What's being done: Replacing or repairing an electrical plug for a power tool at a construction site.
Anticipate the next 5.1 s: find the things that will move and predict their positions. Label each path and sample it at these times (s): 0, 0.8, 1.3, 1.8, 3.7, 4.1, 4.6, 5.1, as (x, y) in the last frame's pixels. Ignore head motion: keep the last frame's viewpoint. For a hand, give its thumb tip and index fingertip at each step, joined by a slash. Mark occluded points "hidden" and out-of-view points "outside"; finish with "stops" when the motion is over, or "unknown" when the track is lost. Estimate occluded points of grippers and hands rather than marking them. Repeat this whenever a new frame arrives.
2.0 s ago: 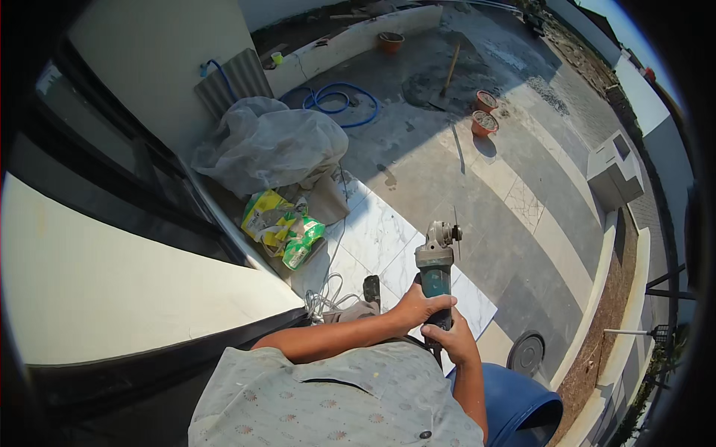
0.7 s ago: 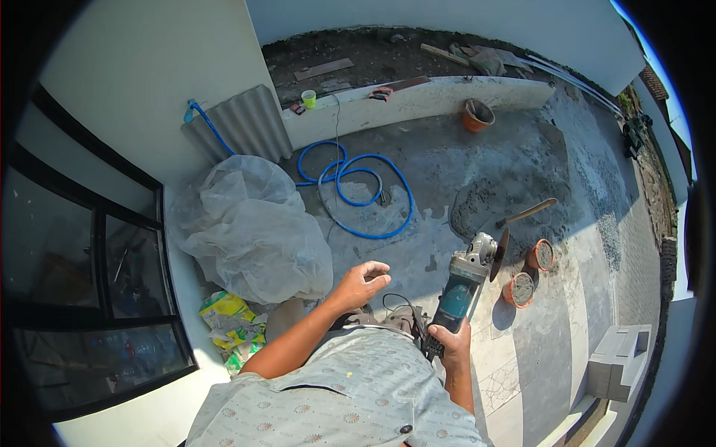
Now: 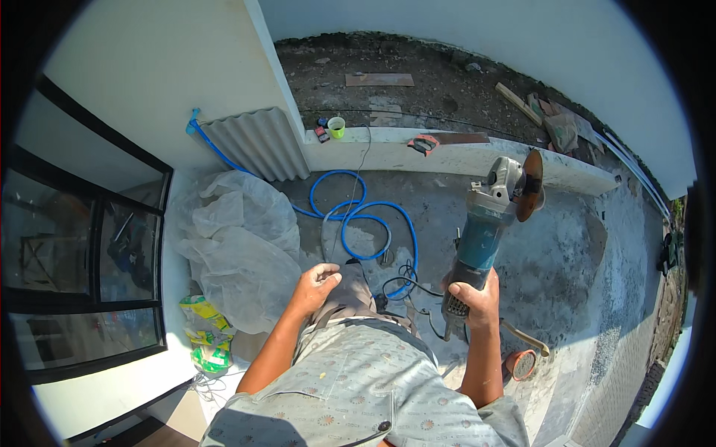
teal angle grinder: (484, 229) (447, 56) (430, 19) (404, 144) stops

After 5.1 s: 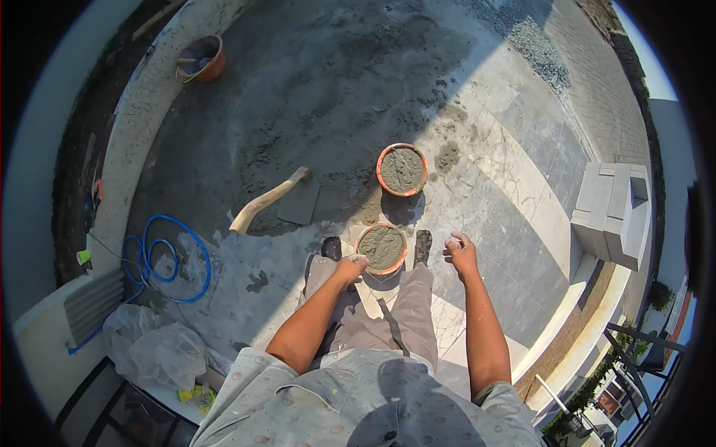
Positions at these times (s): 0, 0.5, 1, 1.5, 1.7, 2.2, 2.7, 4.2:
orange bucket of mortar: (381, 249) (389, 247) (383, 262) (372, 334) (364, 349) (367, 380) (375, 398) outside
orange bucket of mortar: (402, 170) (409, 167) (413, 184) (474, 235) (434, 255) (324, 304) (238, 373) (240, 444)
left hand: (366, 260)/(367, 260) (371, 271)/(365, 285) (383, 275)/(391, 274) (372, 343)/(381, 341) (361, 357)/(369, 352) (369, 392)/(371, 388) (378, 408)/(380, 407) outside
right hand: (446, 241)/(450, 234) (414, 171)/(415, 168) (438, 168)/(440, 175) (454, 213)/(453, 219) (398, 232)/(399, 238) (314, 288)/(319, 293) (223, 365)/(229, 368) (230, 445)/(232, 442)

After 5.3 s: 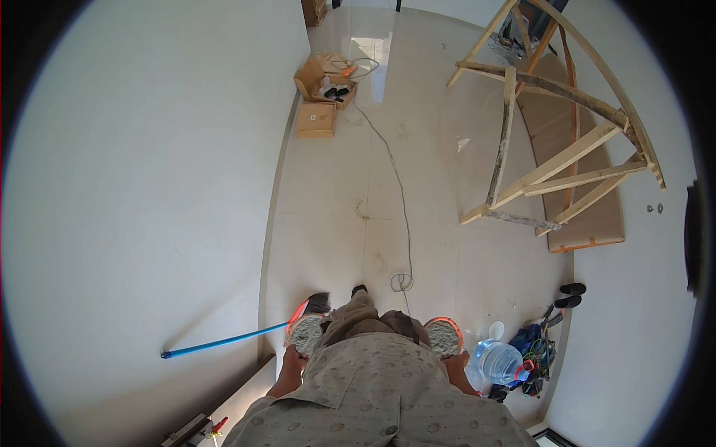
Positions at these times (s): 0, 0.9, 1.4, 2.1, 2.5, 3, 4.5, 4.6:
orange bucket of mortar: (307, 334) (334, 118) (358, 53) outside outside outside (519, 31) (519, 33)
orange bucket of mortar: (442, 337) (443, 171) (442, 107) (444, 60) (449, 48) (468, 42) (513, 59) (513, 59)
left hand: (295, 340)/(296, 347) (314, 163)/(310, 166) (340, 93)/(332, 93) (370, 22)/(369, 23) (396, 7)/(394, 7) (423, 5)/(423, 6) (504, 38)/(502, 38) (504, 38)/(500, 39)
right hand: (465, 349)/(456, 354) (465, 174)/(460, 176) (460, 107)/(456, 107) (457, 61)/(454, 61) (459, 51)/(457, 50) (475, 45)/(473, 44) (510, 54)/(507, 57) (506, 51)/(503, 54)

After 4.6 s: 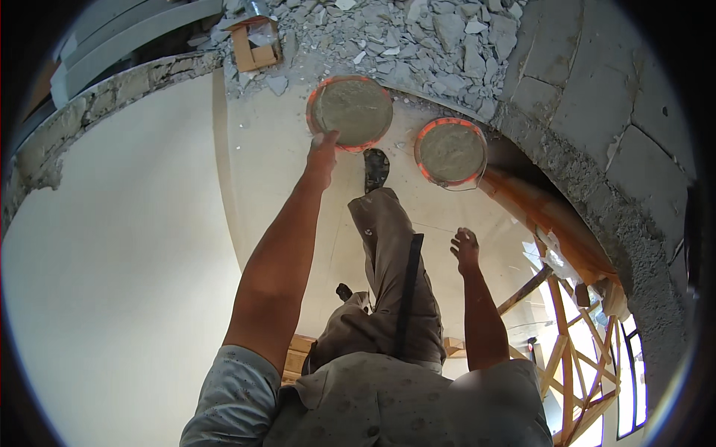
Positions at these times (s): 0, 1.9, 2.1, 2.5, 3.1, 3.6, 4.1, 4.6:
orange bucket of mortar: (349, 113) hidden hidden hidden hidden (352, 139) stops
cream electrical plug with gray cord: (416, 346) (416, 346) (416, 346) (416, 346) (416, 346) (416, 346) (414, 339) (421, 383)
left hand: (328, 135)/(325, 140) (428, 316)/(422, 318) (408, 346)/(409, 343) (436, 340)/(434, 338) (424, 363)/(423, 356) (416, 362)/(417, 354) (404, 363)/(410, 357) (413, 378)/(414, 370)
right hand: (457, 225)/(457, 225) (317, 278)/(316, 276) (319, 287)/(315, 285) (306, 354)/(306, 350) (383, 378)/(383, 376) (390, 368)/(389, 367) (406, 338)/(407, 337) (414, 378)/(412, 377)

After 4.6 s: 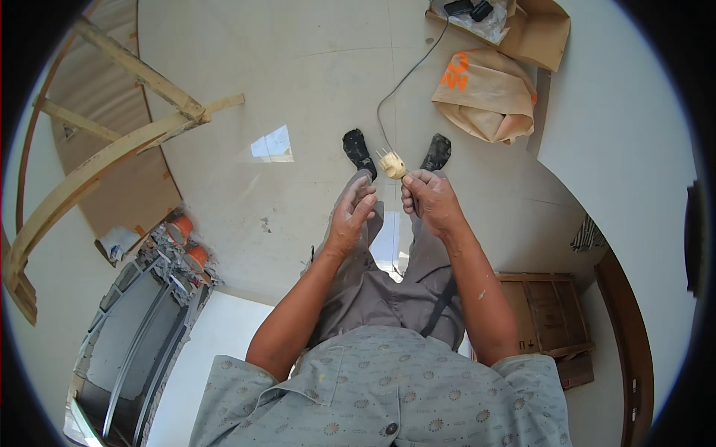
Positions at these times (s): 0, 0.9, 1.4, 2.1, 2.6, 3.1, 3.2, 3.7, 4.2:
cream electrical plug with gray cord: (392, 165) (201, 340) (188, 334) (194, 306) (192, 308) (201, 299) (200, 297) (201, 300) (197, 304)
left hand: (367, 198)/(362, 182) (224, 360)/(207, 283) (204, 348)/(191, 271) (209, 322)/(198, 246) (212, 333)/(194, 266) (217, 345)/(196, 279) (216, 344)/(196, 276) (215, 335)/(213, 282) (206, 316)/(220, 286)
right hand: (407, 175)/(404, 180) (264, 354)/(267, 337) (228, 353)/(230, 345) (195, 318)/(202, 281) (194, 291)/(202, 273) (214, 258)/(236, 227) (210, 265)/(239, 226) (213, 276)/(236, 238) (219, 302)/(209, 251)

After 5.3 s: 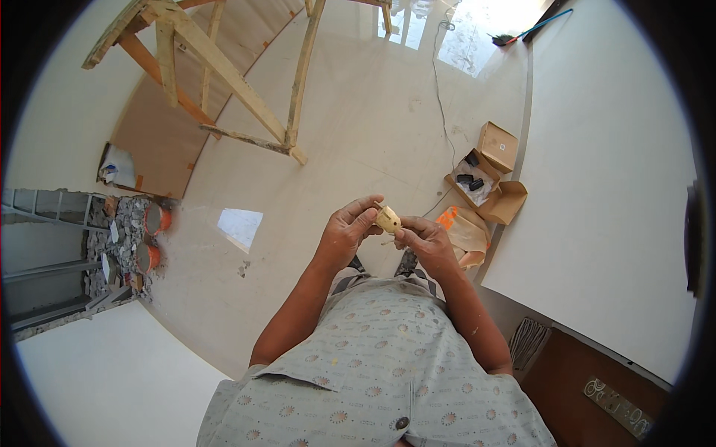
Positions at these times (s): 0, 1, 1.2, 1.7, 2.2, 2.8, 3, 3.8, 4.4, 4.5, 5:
cream electrical plug with gray cord: (387, 220) (321, 225) (322, 236) (311, 279) (266, 316) (264, 297) (264, 278) (305, 202) (341, 142) (344, 123) (357, 16)
left hand: (371, 210)/(379, 201) (302, 220)/(304, 210) (306, 222)/(310, 218) (290, 275)/(302, 270) (256, 319)/(259, 315) (237, 301)/(241, 294) (245, 290)/(251, 285) (289, 229)/(293, 231) (326, 141)/(324, 144) (329, 123)/(326, 126) (348, 9)/(348, 14)
right hand: (398, 232)/(393, 225) (335, 212)/(338, 221) (331, 225)/(337, 232) (307, 256)/(319, 264) (257, 306)/(268, 308) (249, 289)/(258, 291) (255, 281)/(260, 281) (303, 224)/(304, 225) (343, 131)/(343, 137) (344, 112)/(345, 120) (374, 12)/(372, 21)

